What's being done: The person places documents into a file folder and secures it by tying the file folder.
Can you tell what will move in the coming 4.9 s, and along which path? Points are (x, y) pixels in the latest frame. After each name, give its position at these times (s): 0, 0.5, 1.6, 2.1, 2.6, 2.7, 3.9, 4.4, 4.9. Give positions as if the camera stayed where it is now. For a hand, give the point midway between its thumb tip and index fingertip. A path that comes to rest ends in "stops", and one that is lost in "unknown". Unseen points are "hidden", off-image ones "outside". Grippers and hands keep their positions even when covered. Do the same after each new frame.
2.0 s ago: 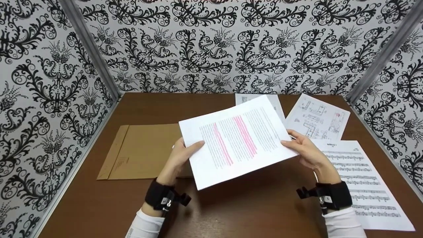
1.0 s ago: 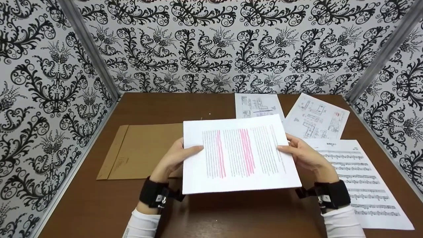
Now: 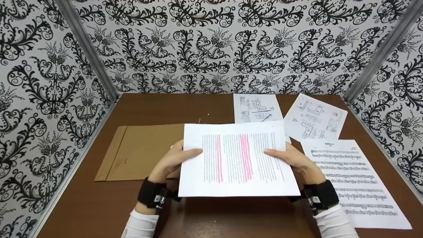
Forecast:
text document with pink highlights: (237, 157) (239, 153) (235, 141) stops
left hand: (205, 151) (202, 149) (193, 151) (199, 155) (202, 157) (201, 156) (196, 158) stops
right hand: (264, 150) (265, 146) (258, 132) (262, 132) (262, 131) (261, 130) (258, 133) stops

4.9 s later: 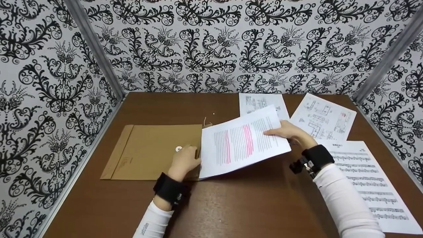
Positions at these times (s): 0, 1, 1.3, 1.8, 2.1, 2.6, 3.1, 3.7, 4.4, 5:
text document with pink highlights: (243, 142) (242, 143) (241, 141) (237, 140) (234, 143) (229, 147) (225, 148) (221, 150) (219, 150) (217, 150)
right hand: (265, 133) (264, 136) (263, 135) (259, 136) (255, 140) (246, 143) (237, 145) (229, 146) (225, 146) (221, 145)

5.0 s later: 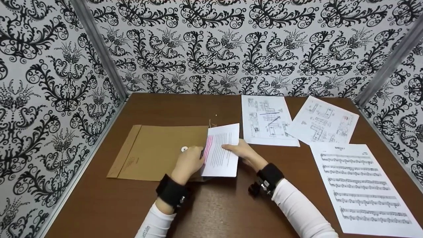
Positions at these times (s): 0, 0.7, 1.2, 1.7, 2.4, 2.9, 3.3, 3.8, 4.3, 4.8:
right hand: (224, 146) (219, 147) (216, 146) (221, 145) (223, 150) (220, 149) (218, 148) (217, 152) (213, 153) (210, 154)

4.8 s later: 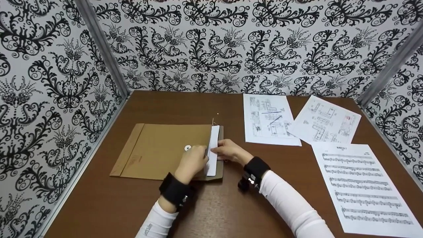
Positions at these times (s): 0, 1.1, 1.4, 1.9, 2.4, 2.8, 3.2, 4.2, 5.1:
left hand: (207, 158) (207, 157) (207, 156) (206, 157) (206, 157) (206, 155) (206, 157) (210, 163) (234, 164)
right hand: (211, 153) (206, 151) (205, 151) (204, 152) (204, 154) (204, 151) (212, 146) (245, 143) (275, 143)

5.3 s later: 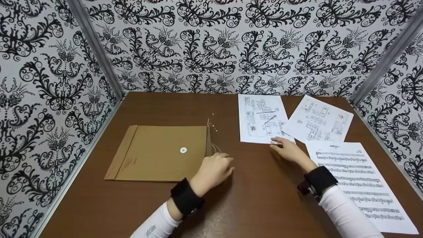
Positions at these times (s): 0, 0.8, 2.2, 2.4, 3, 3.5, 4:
technical drawing with blue lines: (264, 118) (264, 121) (261, 139) (261, 141) (261, 147) (260, 151) (261, 153)
left hand: (232, 167) (235, 174) (237, 172) (237, 172) (238, 171) (239, 173) (238, 176)
right hand: (272, 144) (271, 154) (272, 180) unknown

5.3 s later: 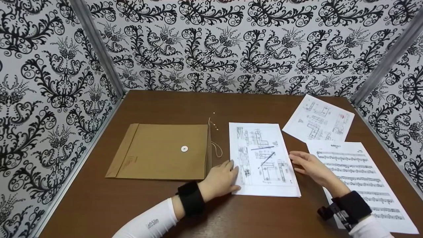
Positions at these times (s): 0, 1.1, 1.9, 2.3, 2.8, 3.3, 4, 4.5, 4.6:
technical drawing with blue lines: (262, 157) (263, 157) (263, 156) (263, 155) (264, 151) (267, 147) (269, 140) (263, 136) (262, 136)
left hand: (239, 180) (239, 180) (239, 180) (239, 180) (240, 180) (239, 175) (239, 156) (236, 149) (236, 149)
right hand: (291, 156) (292, 157) (281, 162) (281, 162) (282, 160) (286, 158) (290, 151) (284, 145) (282, 145)

